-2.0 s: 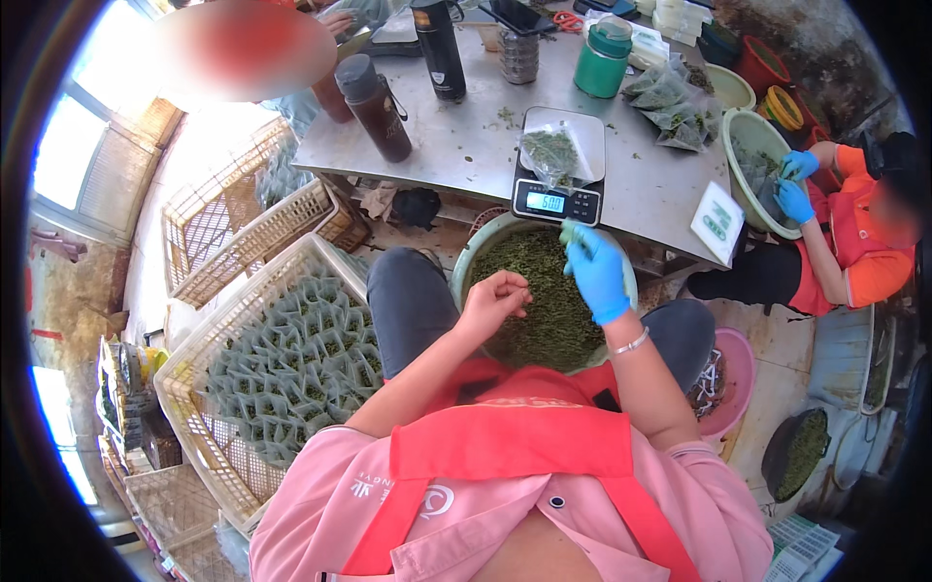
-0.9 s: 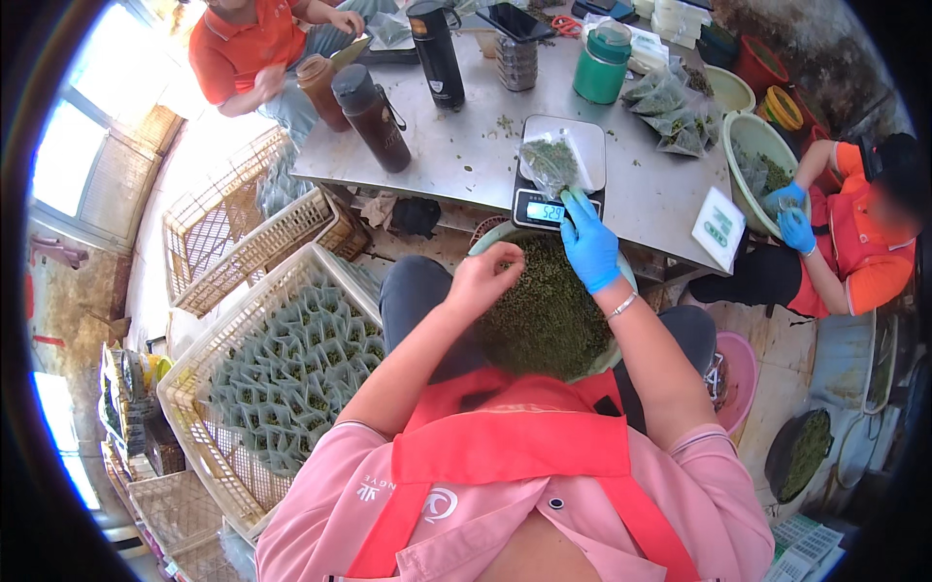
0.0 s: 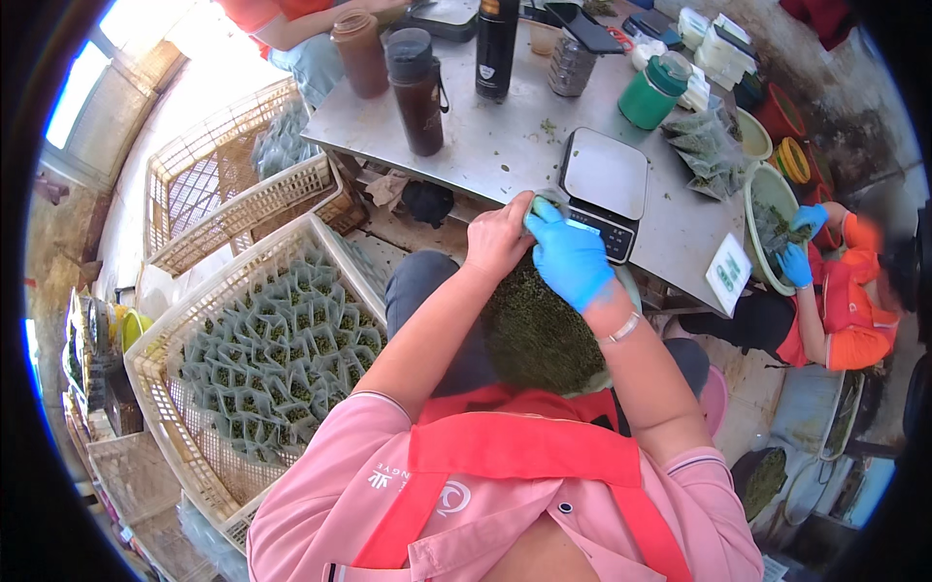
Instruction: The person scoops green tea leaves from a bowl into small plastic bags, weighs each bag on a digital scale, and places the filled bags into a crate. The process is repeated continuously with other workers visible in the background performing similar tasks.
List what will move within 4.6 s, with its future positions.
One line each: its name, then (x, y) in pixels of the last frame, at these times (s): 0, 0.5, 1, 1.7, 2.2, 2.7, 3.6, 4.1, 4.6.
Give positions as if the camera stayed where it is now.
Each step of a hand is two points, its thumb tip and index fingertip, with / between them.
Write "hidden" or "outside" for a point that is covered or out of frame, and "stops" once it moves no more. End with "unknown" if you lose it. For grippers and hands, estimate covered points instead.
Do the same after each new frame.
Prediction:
small plastic bag of green leaves: (545, 204) (533, 211) (523, 212) (519, 221) (519, 213) (265, 346) hidden hidden hidden
small plastic bag of green leaves: hidden hidden hidden hidden hidden (698, 192) (630, 188) stops
pile of filled plastic bags: (708, 150) (708, 150) (708, 150) (693, 186) (693, 215) stops
left hand: (521, 229)/(531, 195) (536, 231)/(517, 193) (531, 227)/(510, 193) (524, 240)/(504, 200) (518, 208)/(500, 193) (262, 363)/(252, 346) (234, 434)/(210, 430) (530, 328)/(531, 309) (545, 321)/(546, 306)
right hand: (542, 240)/(535, 226) (568, 158)/(572, 136) (696, 177)/(713, 129) (692, 221)/(689, 207) (696, 265)/(701, 234) (718, 174)/(717, 160) (542, 340)/(544, 317) (577, 321)/(577, 308) (611, 229)/(614, 207)

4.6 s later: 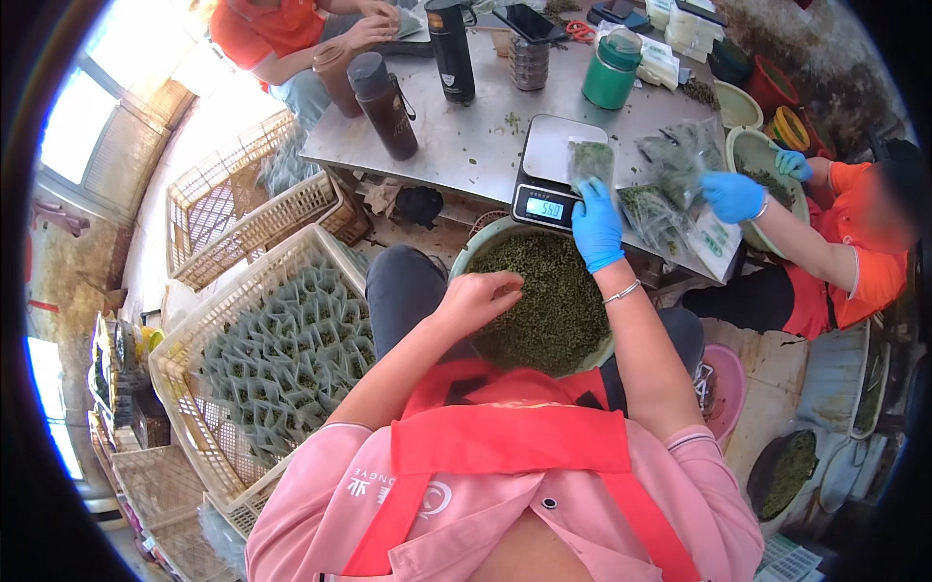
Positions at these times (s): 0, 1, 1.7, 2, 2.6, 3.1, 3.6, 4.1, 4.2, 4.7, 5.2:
small plastic bag of green leaves: (590, 164) (591, 160) (591, 158) (594, 162) (511, 171) (510, 189) (472, 188) (442, 200) (403, 207) (198, 433) hidden
small plastic bag of green leaves: hidden hidden hidden hidden hidden hidden hidden (676, 113) (618, 112) (562, 149) (562, 149)
left hand: (516, 294)/(518, 281) (581, 211)/(600, 187) (567, 234)/(580, 207) (510, 249)/(514, 232) (501, 196)/(490, 171) (502, 216)/(496, 178) (489, 199)/(466, 180) (432, 200)/(429, 193) (391, 211)/(390, 202) (208, 426)/(201, 434) (243, 420)/(227, 418)
right hand: (581, 205)/(581, 184) (593, 207)/(598, 202) (589, 262)/(587, 254) (600, 228)/(598, 209) (519, 207)/(518, 194) (515, 212)/(506, 197) (680, 186)/(680, 163) (699, 134)/(697, 119) (645, 140)/(644, 119) (575, 222)/(569, 208) (545, 318)/(553, 297)

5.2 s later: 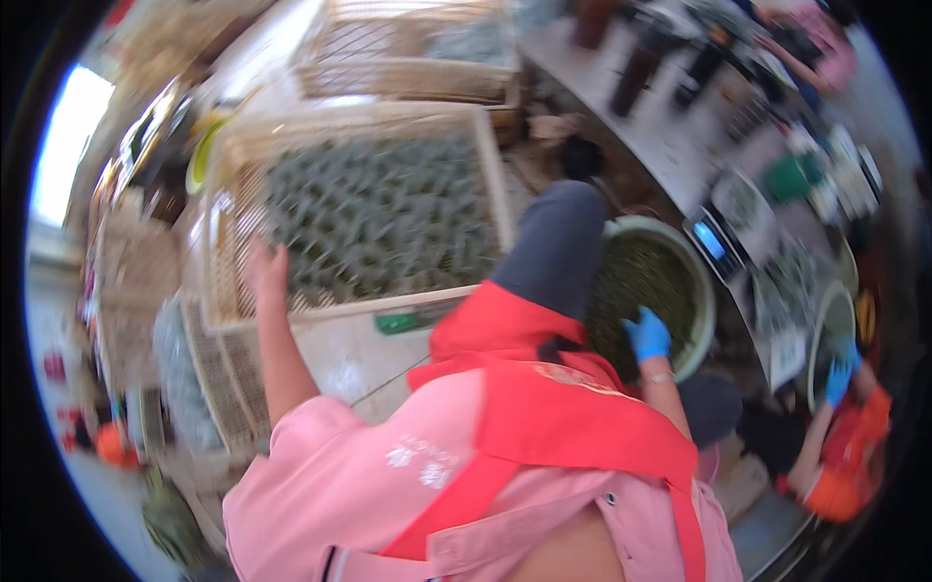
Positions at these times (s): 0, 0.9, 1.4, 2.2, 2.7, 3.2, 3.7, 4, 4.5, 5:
left hand: (288, 244)/(269, 233) (645, 311)/(653, 296) (694, 275)/(718, 246) (708, 244)/(729, 226) (679, 277)/(697, 255) (675, 249)/(706, 223) (633, 277)/(628, 268) (630, 284)/(629, 274) (652, 303)/(647, 297) (637, 290)/(635, 282)
right hand: (626, 324)/(641, 310) (720, 242)/(728, 232) (724, 250)/(724, 247) (717, 253)/(711, 255) (694, 264)/(688, 261) (683, 289)/(677, 285) (670, 298)/(671, 291) (643, 298)/(647, 294) (664, 298)/(663, 293) (714, 271)/(712, 261)

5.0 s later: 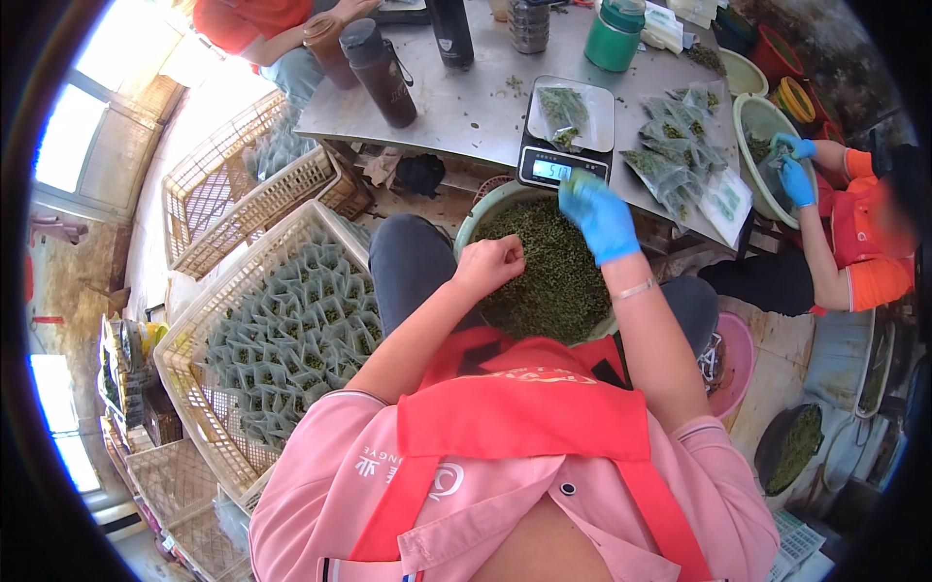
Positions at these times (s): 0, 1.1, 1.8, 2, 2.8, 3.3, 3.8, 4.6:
small plastic bag of green leaves: (562, 112) (562, 112) (509, 142) (514, 154) (480, 151) (384, 175) (191, 405) hidden
small plastic bag of green leaves: hidden hidden hidden hidden (695, 96) (593, 86) (560, 116) (560, 116)
left hand: (521, 263)/(514, 257) (534, 274)/(535, 257) (504, 159)/(490, 130) (512, 185)/(496, 151) (495, 165)/(468, 153) (366, 183)/(369, 178) (203, 400)/(197, 407) (400, 266)/(399, 249)
right hand: (579, 194)/(573, 185) (572, 241)/(574, 229) (523, 161)/(522, 154) (516, 174)/(511, 169) (703, 130)/(702, 107) (619, 106)/(614, 83) (580, 185)/(572, 169) (547, 278)/(549, 268)

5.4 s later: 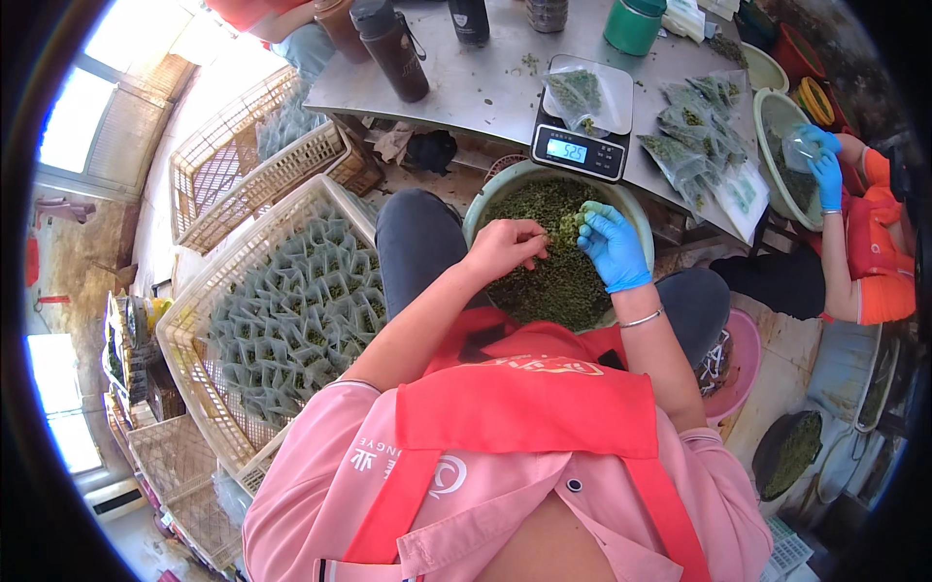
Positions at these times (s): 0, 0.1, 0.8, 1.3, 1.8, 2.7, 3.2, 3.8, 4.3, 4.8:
small plastic bag of green leaves: (577, 96) (577, 96) (577, 96) (577, 96) (577, 96) (573, 87) (506, 143) (494, 144) (445, 149) (202, 393)
small plastic bag of green leaves: hidden hidden hidden hidden hidden hidden hidden hidden (664, 71) (576, 97)
left hand: (546, 245)/(545, 239) (552, 243)/(548, 219) (555, 245)/(552, 252) (546, 251)/(545, 254) (559, 236)/(548, 245) (523, 175)/(517, 160) (497, 163)/(490, 126) (504, 164)/(480, 131) (428, 146)/(426, 136) (207, 389)/(199, 391)
right hand: (590, 219)/(586, 208) (592, 220)/(588, 209) (600, 229)/(596, 220) (567, 226)/(561, 211) (564, 229)/(564, 223) (581, 128)/(581, 116) (520, 170)/(512, 161) (545, 162)/(532, 143) (685, 80)/(679, 63) (614, 155)/(607, 138)

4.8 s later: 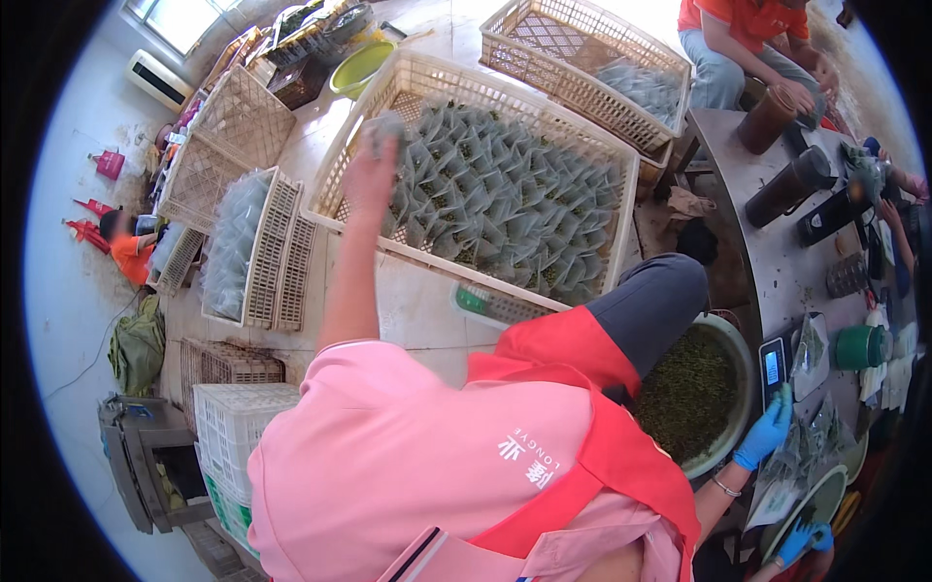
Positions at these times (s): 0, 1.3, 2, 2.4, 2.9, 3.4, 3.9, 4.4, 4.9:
small plastic bag of green leaves: (810, 349) (810, 349) (809, 348) (812, 352) (814, 353) (814, 353) (814, 353) (813, 353) (779, 331)
left hand: (393, 140)/(375, 128) (697, 402)/(721, 388) (705, 393)/(716, 384) (796, 343)/(819, 340) (773, 366)/(792, 364) (735, 402)/(739, 398) (726, 393)/(725, 387) (746, 361)/(754, 351) (747, 335)/(763, 312)
right hand: (779, 398)/(786, 385) (716, 408)/(719, 402) (780, 382)/(794, 370) (781, 370)/(792, 370) (775, 388)/(773, 389) (738, 412)/(741, 408) (744, 417)/(745, 412) (781, 383)/(792, 375) (760, 340)/(758, 336)

